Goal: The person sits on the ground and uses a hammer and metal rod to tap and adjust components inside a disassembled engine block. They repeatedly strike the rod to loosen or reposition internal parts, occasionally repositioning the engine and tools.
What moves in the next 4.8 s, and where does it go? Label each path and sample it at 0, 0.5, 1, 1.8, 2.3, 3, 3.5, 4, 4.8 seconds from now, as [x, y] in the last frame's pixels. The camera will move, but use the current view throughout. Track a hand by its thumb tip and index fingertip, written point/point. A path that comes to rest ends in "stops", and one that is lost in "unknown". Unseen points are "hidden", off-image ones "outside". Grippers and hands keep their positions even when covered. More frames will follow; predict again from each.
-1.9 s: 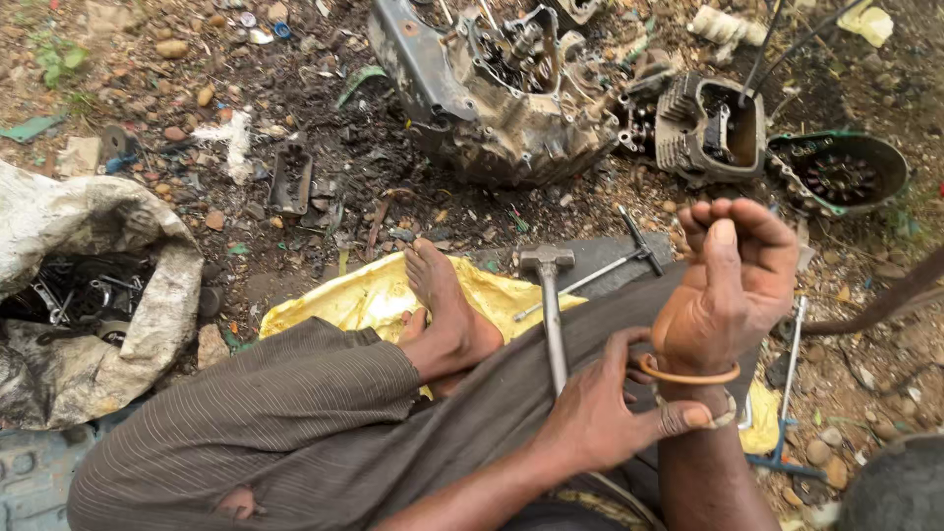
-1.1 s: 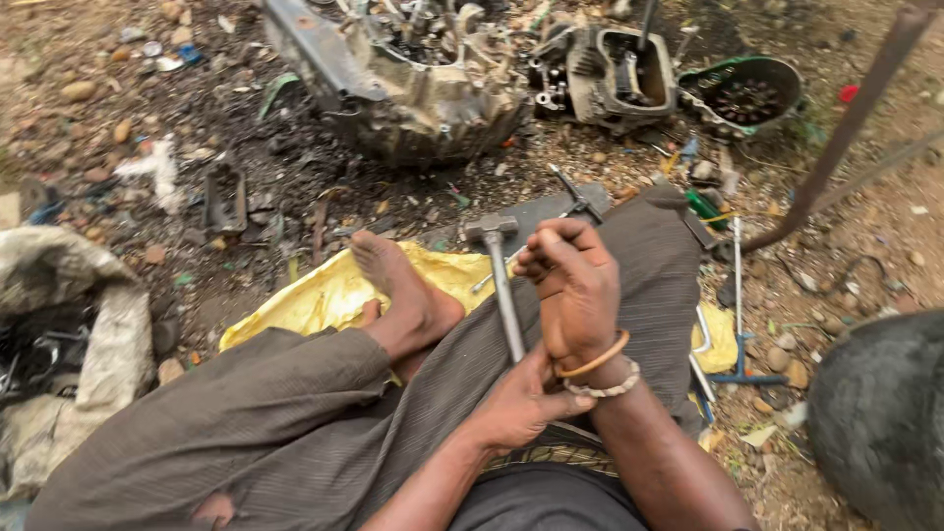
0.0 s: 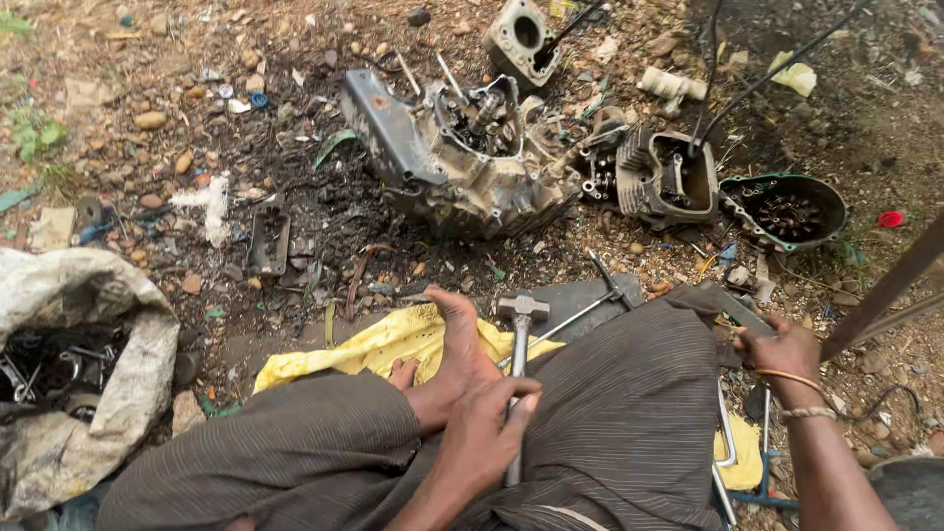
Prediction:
steel hammer: [518, 372] [518, 372] [519, 374] [566, 399] [686, 464] [699, 430] [769, 441] [750, 438] [642, 373]
flat steel chisel: [748, 317] [561, 362] [435, 270] [378, 301] [431, 251] [491, 222] [509, 228] [516, 235] [520, 229]
left hand: [530, 399]/[530, 386] [541, 350]/[552, 315] [460, 276]/[454, 258] [416, 294]/[409, 260] [453, 240]/[444, 230] [527, 246]/[547, 234] [555, 259]/[526, 249] [546, 269]/[524, 250] [528, 240]/[535, 218]
right hand: [741, 326]/[753, 312] [561, 391]/[579, 351] [499, 377]/[532, 354] [552, 391]/[556, 368] [656, 445]/[651, 417] [659, 438]/[686, 392] [731, 461]/[731, 442] [727, 456]/[728, 447] [622, 376]/[625, 379]

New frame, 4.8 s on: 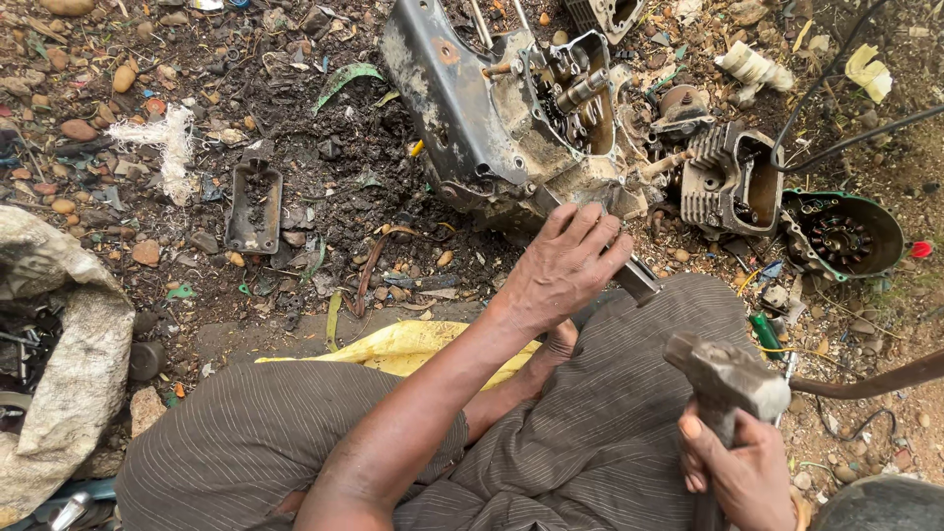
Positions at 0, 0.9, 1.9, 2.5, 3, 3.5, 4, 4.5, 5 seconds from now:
steel hammer: [717, 428] [703, 391] [784, 439] [780, 436] [723, 418] [704, 354] [736, 428] [730, 412] [709, 432]
flat steel chisel: [599, 246] [573, 256] [582, 257] [578, 253] [576, 251] [564, 247] [574, 253] [571, 243] [570, 265]
left hand: [608, 261]/[624, 238] [579, 284]/[593, 256] [599, 290]/[605, 266] [596, 285]/[606, 261] [591, 276]/[603, 252] [594, 292]/[601, 261] [591, 297]/[600, 266] [588, 276]/[598, 255] [595, 256]/[581, 235]
right hand: [684, 421]/[681, 419] [702, 361]/[686, 370] [751, 442]/[752, 423] [761, 437]/[751, 425] [700, 442]/[709, 391] [674, 369]/[696, 348] [724, 431]/[730, 404] [711, 422]/[715, 395] [709, 454]/[698, 424]

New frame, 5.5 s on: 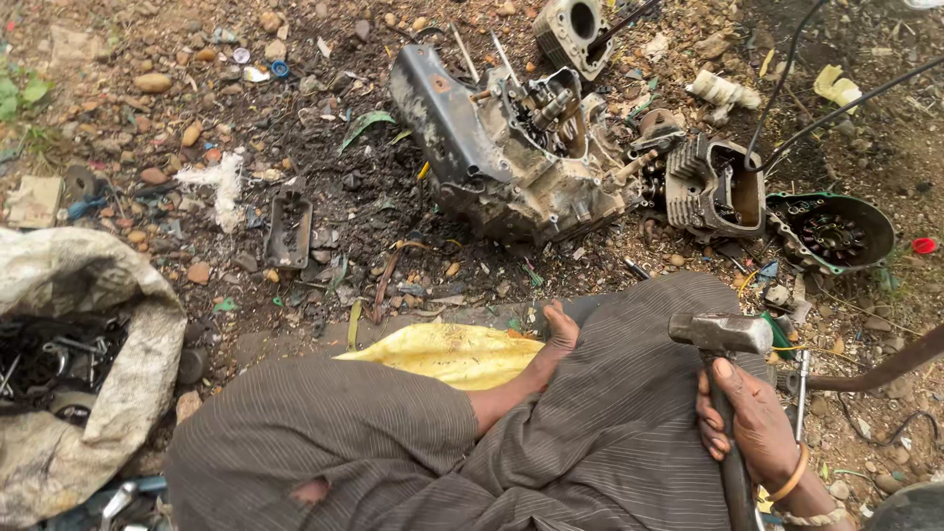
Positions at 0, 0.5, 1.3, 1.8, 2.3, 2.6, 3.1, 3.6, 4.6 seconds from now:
steel hammer: [726, 410] [720, 410] [711, 403] [711, 400] [711, 400] [701, 379] [699, 393] [690, 382] [765, 424]
flat steel chisel: hidden hidden [590, 258] [568, 240] [562, 232] [560, 231] [569, 239] [563, 233] [565, 233]
left hand: [512, 408]/[495, 381] [466, 510]/[443, 453] [608, 288]/[618, 276] [583, 273]/[598, 251] [587, 269]/[594, 247] [581, 270]/[591, 245] [590, 279]/[605, 257] [585, 277]/[599, 245] [587, 265]/[603, 242]
right hand: [724, 366]/[703, 392] [716, 371]/[697, 396] [699, 368]/[685, 394] [702, 371]/[691, 398] [700, 369]/[689, 395] [674, 381]/[677, 364] [744, 379]/[687, 374] [728, 366]/[684, 355] [800, 407]/[739, 411]

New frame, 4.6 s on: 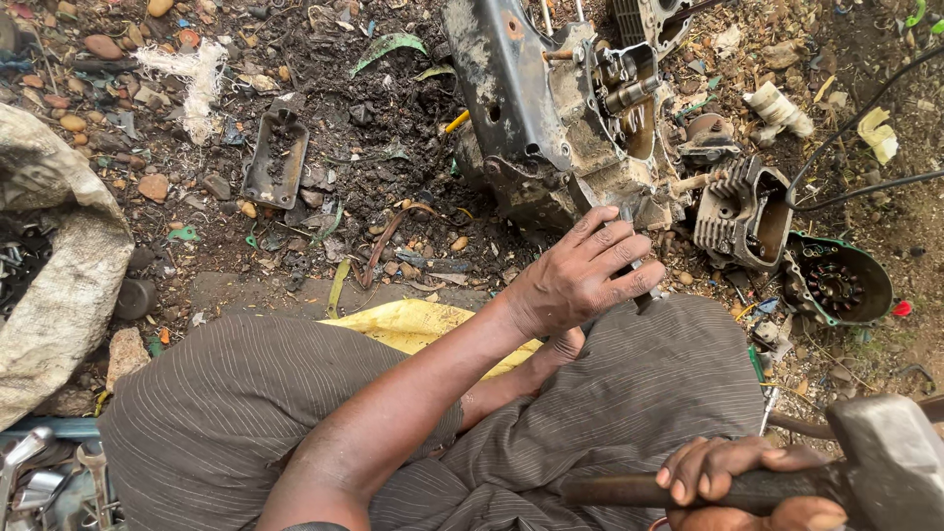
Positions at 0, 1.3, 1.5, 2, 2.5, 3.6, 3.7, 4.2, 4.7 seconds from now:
steel hammer: [774, 488] [615, 462] [621, 490] [621, 516] [590, 436] [596, 283] [612, 308] [594, 300] [615, 307]
flat steel chisel: [615, 245] [559, 254] [414, 267] [359, 282] [406, 317] [517, 36] [524, 36] [522, 33] [502, 30]
left hand: [630, 286]/[658, 267] [581, 271]/[582, 241] [412, 252]/[400, 204] [301, 234]/[335, 237] [417, 310]/[425, 297] [539, 45]/[507, 22] [543, 51]/[510, 13] [538, 40]/[503, 13] [522, 37]/[488, 15]
right hand: [812, 479]/[752, 472] [607, 411]/[620, 406] [613, 439]/[629, 431] [620, 463]/[632, 450] [587, 386]/[594, 372] [599, 250]/[598, 269] [607, 271]/[608, 287] [603, 277]/[610, 293] [607, 270]/[609, 286]

